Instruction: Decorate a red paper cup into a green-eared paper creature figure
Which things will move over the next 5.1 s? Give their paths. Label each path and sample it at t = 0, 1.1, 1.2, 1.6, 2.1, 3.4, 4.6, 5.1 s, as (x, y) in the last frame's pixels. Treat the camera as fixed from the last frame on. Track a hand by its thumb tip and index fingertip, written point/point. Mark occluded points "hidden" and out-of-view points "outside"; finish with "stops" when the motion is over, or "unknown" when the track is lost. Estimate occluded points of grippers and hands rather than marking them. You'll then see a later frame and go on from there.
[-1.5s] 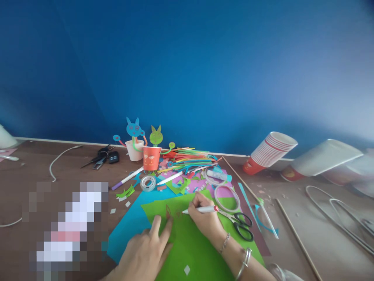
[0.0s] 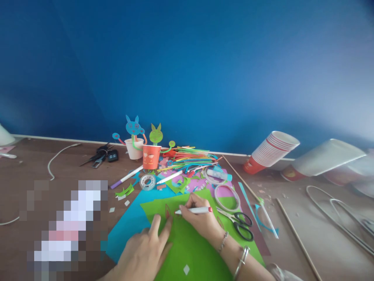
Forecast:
white marker with red end: (195, 211) (195, 211) (192, 211) (189, 213) (189, 212) (203, 213) (204, 216) (206, 210)
left hand: (162, 240)/(171, 219) (166, 247)/(175, 223) (167, 248)/(177, 222) (165, 247)/(177, 222) (166, 246)/(177, 222) (180, 251)/(182, 227) (178, 249)/(182, 226) (178, 249)/(182, 226)
right hand: (180, 207)/(190, 213) (182, 208)/(189, 212) (178, 207)/(186, 213) (175, 211)/(184, 215) (177, 208)/(184, 213) (191, 208)/(199, 214) (193, 213)/(200, 217) (195, 207)/(201, 213)

